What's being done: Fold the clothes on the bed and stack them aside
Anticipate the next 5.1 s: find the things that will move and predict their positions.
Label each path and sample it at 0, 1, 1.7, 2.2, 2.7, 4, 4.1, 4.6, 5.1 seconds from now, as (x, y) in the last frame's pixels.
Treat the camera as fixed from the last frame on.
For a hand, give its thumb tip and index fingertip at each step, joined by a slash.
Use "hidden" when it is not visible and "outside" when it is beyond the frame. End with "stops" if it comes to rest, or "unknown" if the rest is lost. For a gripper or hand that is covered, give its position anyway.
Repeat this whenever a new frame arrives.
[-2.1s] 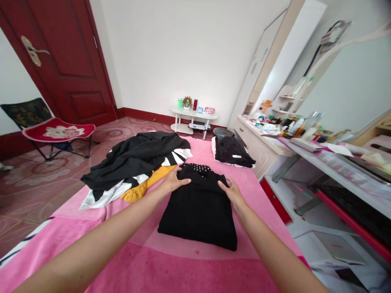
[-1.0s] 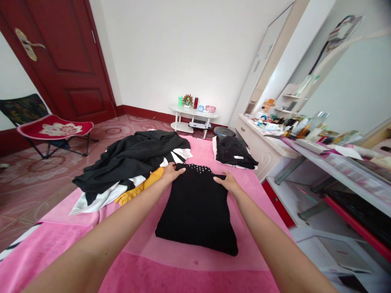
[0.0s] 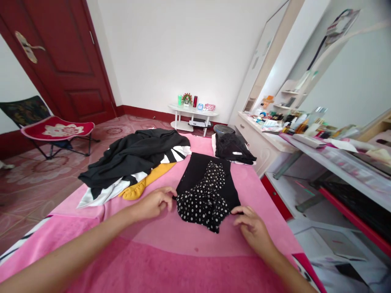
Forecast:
left hand: (165, 203)/(174, 210) (199, 204)/(201, 194) (196, 205)/(200, 202) (187, 182)/(186, 185) (201, 184)/(209, 181) (187, 177)/(187, 171) (185, 176)/(185, 168) (187, 199)/(188, 191) (183, 184)/(180, 178)
right hand: (241, 221)/(231, 219) (217, 202)/(214, 204) (215, 203)/(213, 204) (216, 202)/(214, 201) (216, 201)/(213, 194) (233, 184)/(234, 190) (233, 188)/(235, 194) (212, 224)/(212, 223) (234, 203)/(236, 198)

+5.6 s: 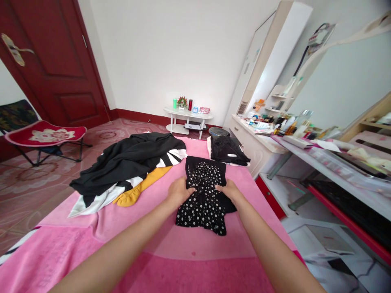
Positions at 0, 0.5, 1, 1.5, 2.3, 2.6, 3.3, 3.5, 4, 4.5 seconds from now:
black top with polka-dot collar: (205, 193) (207, 183) (211, 187) (236, 131) (228, 149) (224, 148) (229, 148) (228, 147) (231, 147) (231, 149)
left hand: (195, 189)/(189, 184) (204, 205)/(211, 198) (187, 176)/(185, 169) stops

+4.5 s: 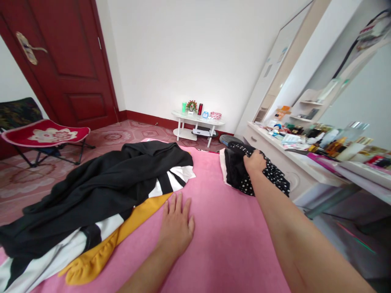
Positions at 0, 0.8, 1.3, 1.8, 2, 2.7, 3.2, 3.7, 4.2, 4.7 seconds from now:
black sweatshirt with gold-patterned collar: (105, 187) (105, 187) (105, 187) (105, 187) (105, 187) (105, 187) (119, 184) (116, 186) (181, 232) (182, 221)
left hand: (193, 216)/(190, 199) (192, 217)/(190, 201) (192, 226)/(188, 207) unknown
right hand: (244, 157)/(253, 154) (219, 196)/(222, 183) (201, 266)/(206, 235) outside/(213, 269) outside/(215, 273) outside/(215, 271) outside/(215, 271) outside/(216, 278) outside/(252, 284) outside/(245, 279)

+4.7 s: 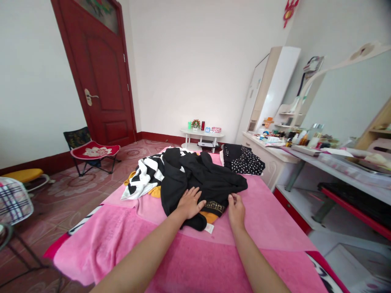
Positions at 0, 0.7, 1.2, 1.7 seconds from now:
left hand: (206, 200)/(202, 191) (207, 203)/(203, 193) (202, 210)/(201, 199) (172, 186)/(164, 180)
right hand: (231, 195)/(231, 193) (230, 201)/(234, 182) (231, 204)/(229, 196) (230, 205)/(229, 194)

